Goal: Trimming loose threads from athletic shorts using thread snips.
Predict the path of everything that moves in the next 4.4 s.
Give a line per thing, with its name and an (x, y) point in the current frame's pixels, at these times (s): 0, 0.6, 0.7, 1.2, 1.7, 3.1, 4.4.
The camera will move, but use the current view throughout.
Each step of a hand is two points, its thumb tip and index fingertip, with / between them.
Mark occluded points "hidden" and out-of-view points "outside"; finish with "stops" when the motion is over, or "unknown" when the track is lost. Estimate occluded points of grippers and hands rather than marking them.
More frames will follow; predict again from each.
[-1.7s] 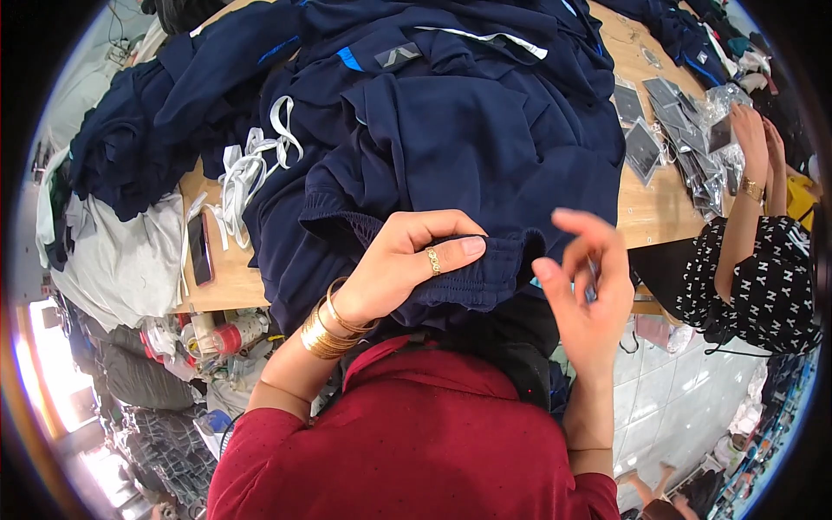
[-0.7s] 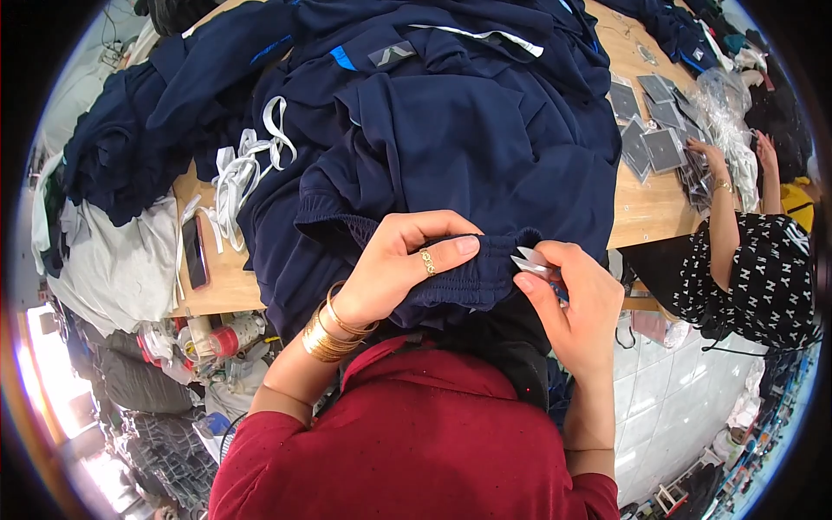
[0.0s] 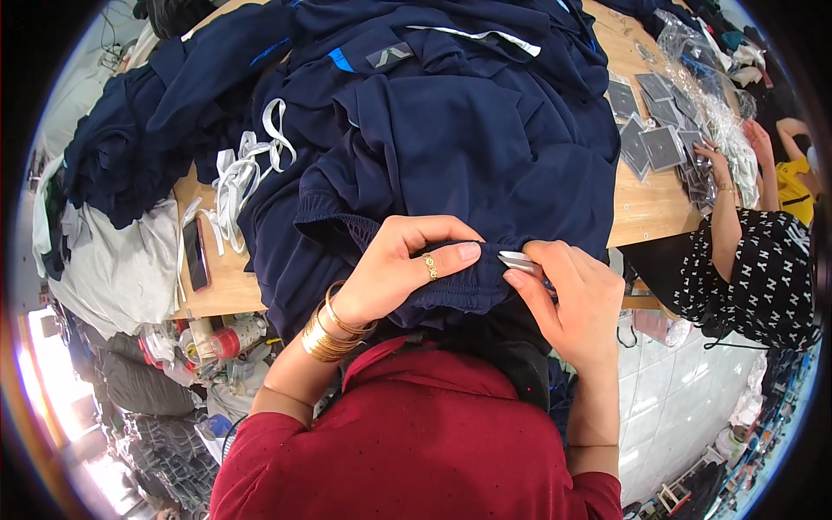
blue-handled thread snips: (530, 266) (561, 257) (561, 264) (534, 297) (530, 304) (548, 298) (521, 301)
left hand: (473, 253)/(479, 253) (470, 246)/(475, 252) (469, 245)/(475, 252) (468, 251)/(476, 244) (468, 290)/(485, 245) unknown
right hand: (511, 273)/(531, 258) (540, 264)/(553, 254) (537, 271)/(552, 258) (501, 299)/(528, 273) (499, 308)/(527, 281) (502, 296)/(513, 282) (502, 312)/(524, 293)

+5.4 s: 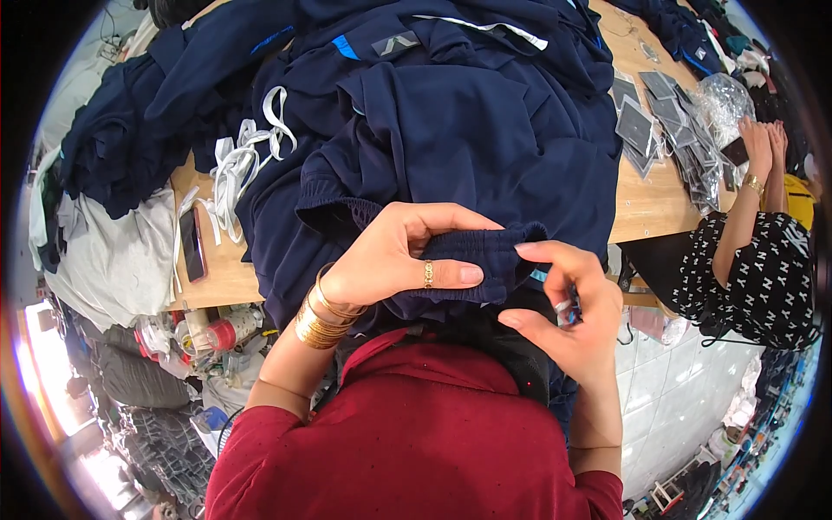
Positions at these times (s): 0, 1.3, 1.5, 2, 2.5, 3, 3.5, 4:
blue-handled thread snips: (567, 307) (581, 254) (577, 250) (529, 258) (547, 303) (535, 302) (532, 301) (527, 300)
left hand: (481, 277)/(498, 233) (465, 304)/(474, 259) (467, 305)/(469, 270) (486, 285)/(492, 260) (479, 294)/(483, 257) unknown
right hand: (509, 297)/(526, 265) (525, 255)/(539, 243) (523, 248)/(536, 238) (488, 264)/(493, 245) (522, 319)/(542, 285) (517, 315)/(535, 287) stops

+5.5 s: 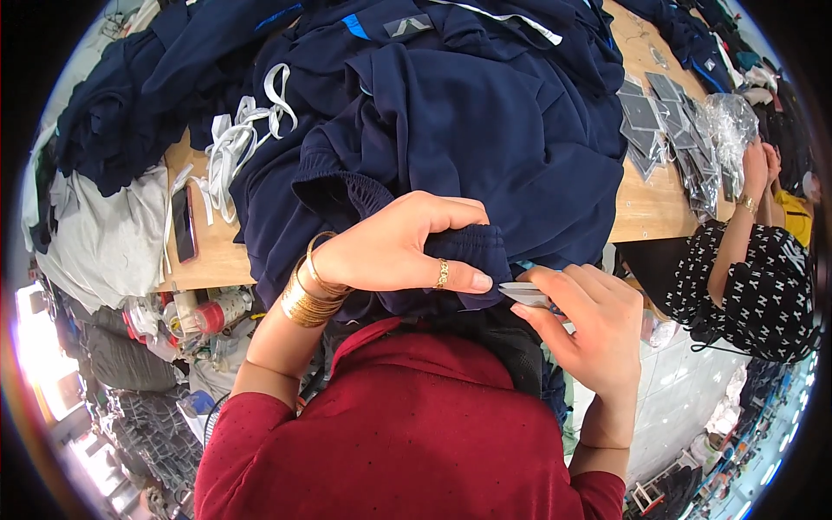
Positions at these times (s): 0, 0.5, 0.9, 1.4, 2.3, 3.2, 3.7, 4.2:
blue-handled thread snips: (532, 295) (549, 281) (531, 277) (522, 275) (530, 247) (681, 224) (686, 230) (578, 222)
left hand: (482, 290)/(476, 246) (481, 265)/(489, 257) (480, 252)/(481, 269) (482, 251)/(475, 266) (454, 247)/(446, 243) (384, 236)/(378, 214) (390, 218)/(392, 209) (462, 263)/(474, 220)
right hand: (524, 307)/(539, 284) (529, 288)/(545, 264) (523, 291)/(538, 261) (525, 286)/(536, 261) (493, 283)/(489, 251) (650, 233)/(652, 212) (658, 233)/(657, 219) (542, 249)/(541, 212)

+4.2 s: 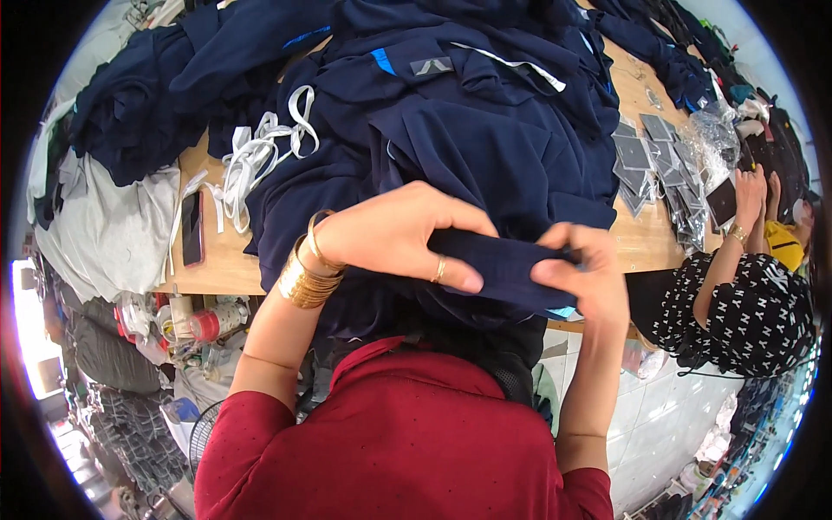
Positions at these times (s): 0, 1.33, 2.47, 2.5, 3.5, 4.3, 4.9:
navy athletic shorts: (468, 198) (528, 226) (504, 203) (503, 203) (505, 210) (505, 219) (510, 221)
blue-handled thread snips: (572, 253) hidden (643, 289) (641, 296) (601, 276) (598, 292) (596, 314)
left hand: (471, 286)/(482, 249) (402, 192)/(442, 181) (538, 228)/(553, 245) (538, 228)/(552, 248) (530, 234)/(535, 258) (528, 288)/(521, 271) (520, 302)/(520, 276)
right hand: (540, 276)/(540, 244) (681, 260)/(676, 251) (614, 250)/(621, 239) (603, 263)/(614, 248) (556, 281)/(561, 258) (548, 295)/(557, 283) (551, 289)/(561, 275)

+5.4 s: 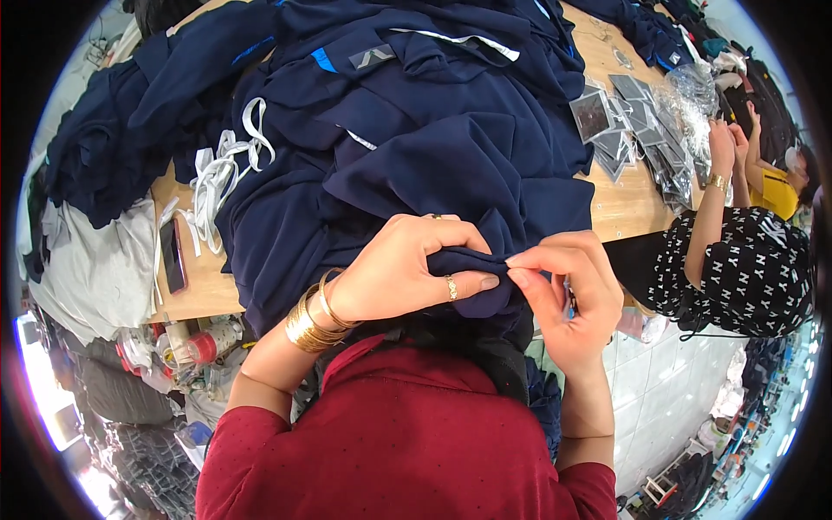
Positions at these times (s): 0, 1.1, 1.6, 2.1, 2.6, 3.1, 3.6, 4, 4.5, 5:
blue-handled thread snips: (569, 296) (596, 285) (556, 282) (556, 277) (555, 273) (601, 274) (565, 304) (552, 314) (552, 278) (547, 293)
left hand: (486, 286)/(480, 261) (490, 292)/(488, 266) (482, 286)/(487, 264) (479, 289)/(486, 268) (482, 291)/(483, 270) (482, 285)/(475, 269) (489, 277)/(484, 269) (487, 269)/(491, 258) (489, 281)/(502, 272) (487, 285)/(497, 275)
right hand: (515, 272)/(522, 257) (542, 273)/(550, 261) (537, 293)/(560, 273) unknown

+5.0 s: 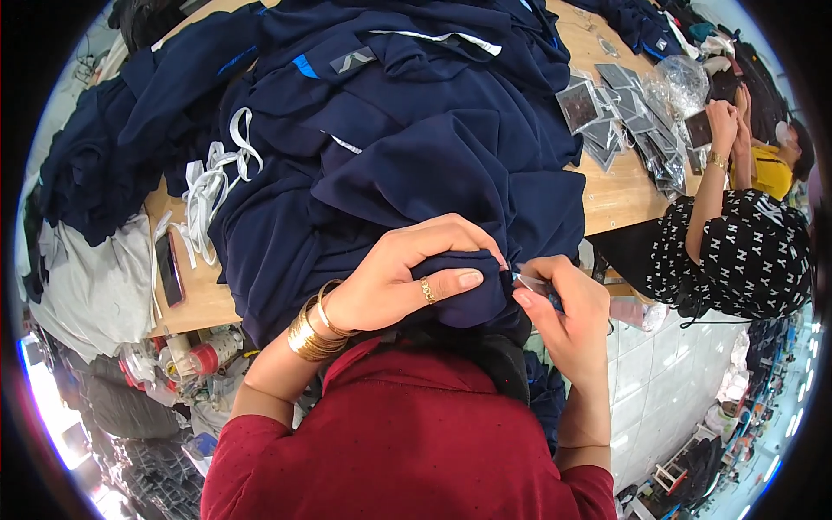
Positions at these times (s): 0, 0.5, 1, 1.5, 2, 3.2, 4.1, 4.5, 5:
navy athletic shorts: (449, 201) (449, 201) (450, 202) (485, 220) (463, 217) (491, 218) (484, 190) (460, 187) (426, 204)
blue-handled thread snips: (538, 286) (526, 279) (526, 279) (663, 236) (675, 261) (676, 165) (724, 180) (672, 142) hidden
left hand: (475, 281)/(486, 270) (473, 284)/(482, 272) (472, 285)/(482, 273) (474, 271)/(477, 235) (360, 186)/(387, 164) (397, 201)/(422, 166) (272, 103)/(268, 114) (310, 121)/(305, 123) (368, 148)/(385, 149)
right hand: (508, 293)/(529, 273) (500, 287)/(522, 273) (504, 286)/(522, 272) (598, 241)/(611, 208) (636, 248)/(649, 244) (621, 193)/(610, 142) (696, 193)/(670, 139) (659, 168)/(642, 133) (460, 177)/(457, 157)

